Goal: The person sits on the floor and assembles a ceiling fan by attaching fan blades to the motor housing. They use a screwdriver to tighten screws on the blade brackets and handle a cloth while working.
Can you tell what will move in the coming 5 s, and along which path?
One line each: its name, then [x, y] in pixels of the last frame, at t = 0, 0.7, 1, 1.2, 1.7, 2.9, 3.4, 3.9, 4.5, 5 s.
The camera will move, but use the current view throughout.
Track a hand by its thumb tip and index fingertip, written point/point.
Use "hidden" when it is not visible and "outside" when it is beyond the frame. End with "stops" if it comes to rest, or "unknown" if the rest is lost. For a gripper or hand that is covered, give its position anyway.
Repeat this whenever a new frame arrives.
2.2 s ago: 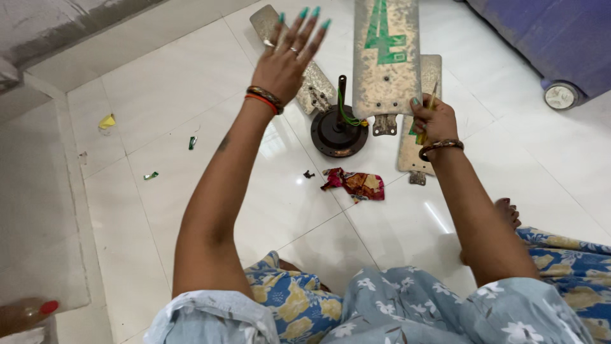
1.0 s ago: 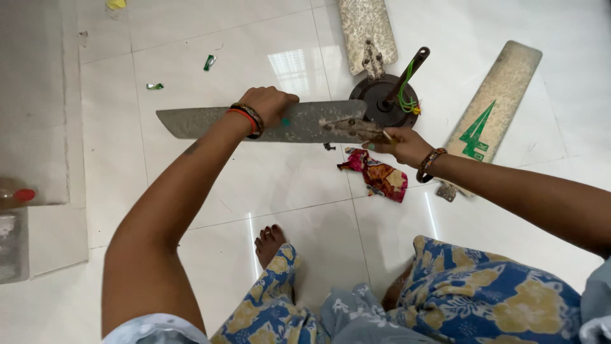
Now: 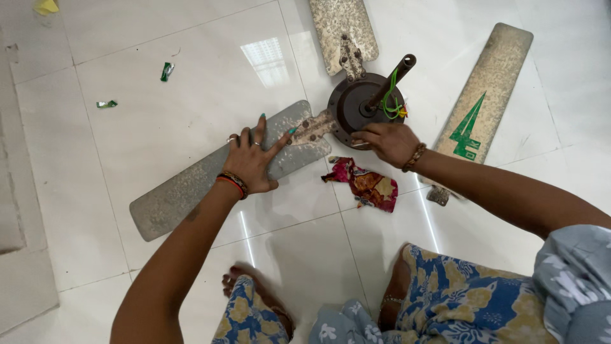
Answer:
grey fan blade with metal bracket: [232, 170] [229, 176] [227, 175] [225, 176] [212, 180] [230, 182] [232, 178] stops
dark brown fan motor with downrod and one blade: [367, 109] [370, 121] stops
yellow screwdriver: [368, 143] [375, 161] hidden hidden hidden [378, 189] stops
left hand: [273, 187]/[290, 134] [273, 188]/[286, 133] [274, 187]/[287, 132] [275, 187]/[287, 134] [264, 192]/[280, 141] [279, 197]/[296, 146] [283, 193]/[299, 143] stops
right hand: [369, 143]/[359, 133] [390, 149]/[379, 130] [382, 150]/[376, 129] [377, 151]/[374, 130] [382, 183]/[384, 172] [351, 146]/[359, 139] [341, 131]/[342, 124] [342, 128]/[338, 121] [342, 130]/[340, 125] [347, 135]/[341, 127]

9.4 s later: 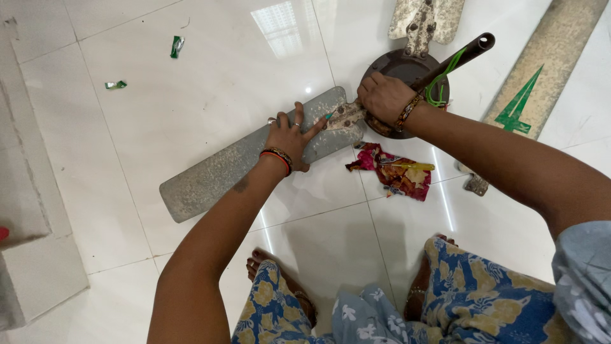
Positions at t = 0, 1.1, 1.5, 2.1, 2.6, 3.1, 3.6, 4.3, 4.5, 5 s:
yellow screwdriver: [411, 165] [411, 165] [411, 165] [409, 165] [402, 159] [402, 154] [372, 102] [372, 98] [372, 99] [362, 98]
right hand: [366, 103]/[369, 95] [363, 103]/[367, 92] [365, 103]/[367, 91] [421, 175]/[419, 161] [415, 161]/[418, 149] [418, 156]/[418, 142] [401, 92]/[396, 89] [401, 89]/[395, 84] [403, 90]/[396, 84] [398, 90]/[375, 77]

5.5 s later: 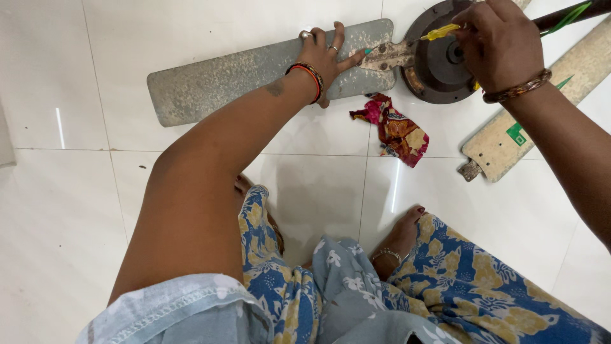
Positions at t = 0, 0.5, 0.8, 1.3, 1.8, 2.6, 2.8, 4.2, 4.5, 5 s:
right hand: [458, 31]/[465, 25] [462, 28]/[460, 23] [461, 23]/[468, 19] [445, 35]/[461, 32] [452, 43]/[444, 33] [440, 40]/[446, 29] [442, 42]/[456, 30] [442, 36]/[448, 25] [439, 47]/[440, 35] [448, 36]/[444, 21]

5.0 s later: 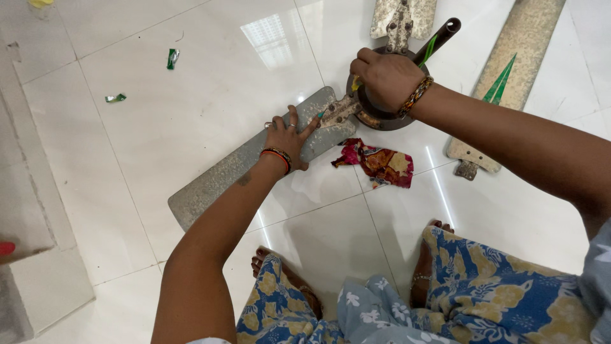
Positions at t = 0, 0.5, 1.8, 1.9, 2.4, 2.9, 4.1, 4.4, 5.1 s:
yellow screwdriver: [355, 83] [354, 86] [354, 85] [354, 87] [357, 86] [359, 87] [358, 97] hidden hidden
right hand: [368, 81]/[360, 71] [369, 83]/[358, 78] [350, 90]/[361, 81] [353, 85]/[354, 76] [369, 84]/[358, 74] [356, 82]/[356, 75] [379, 101]/[370, 89] [378, 110]/[381, 99] [368, 96]/[375, 97]

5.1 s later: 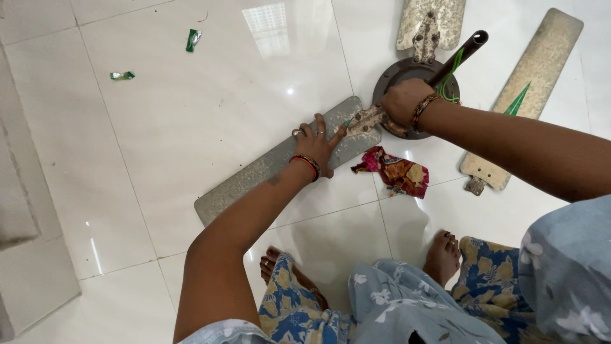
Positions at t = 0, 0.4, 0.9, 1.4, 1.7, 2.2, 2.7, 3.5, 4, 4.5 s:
grey fan blade with metal bracket: [286, 162] [282, 164] [278, 163] [276, 165] [276, 165] [280, 159] [274, 150] [271, 149] [269, 136] [264, 127]
yellow screwdriver: hidden hidden hidden hidden hidden [387, 130] [395, 209] stops
left hand: [328, 177]/[345, 124] [326, 176]/[345, 124] [324, 177]/[346, 125] [323, 176]/[345, 125] [322, 177]/[345, 126] [324, 174]/[345, 123] [320, 173]/[348, 125] [317, 171]/[347, 124] [312, 165]/[349, 119] [307, 158]/[348, 116]
right hand: [394, 108]/[398, 110] [396, 115]/[406, 105] [391, 113]/[406, 103] [392, 120]/[400, 106] [386, 114]/[406, 120] [395, 136]/[402, 138] [348, 185]/[347, 165] [399, 127]/[396, 119] [400, 126]/[399, 121] [399, 129]/[399, 124]

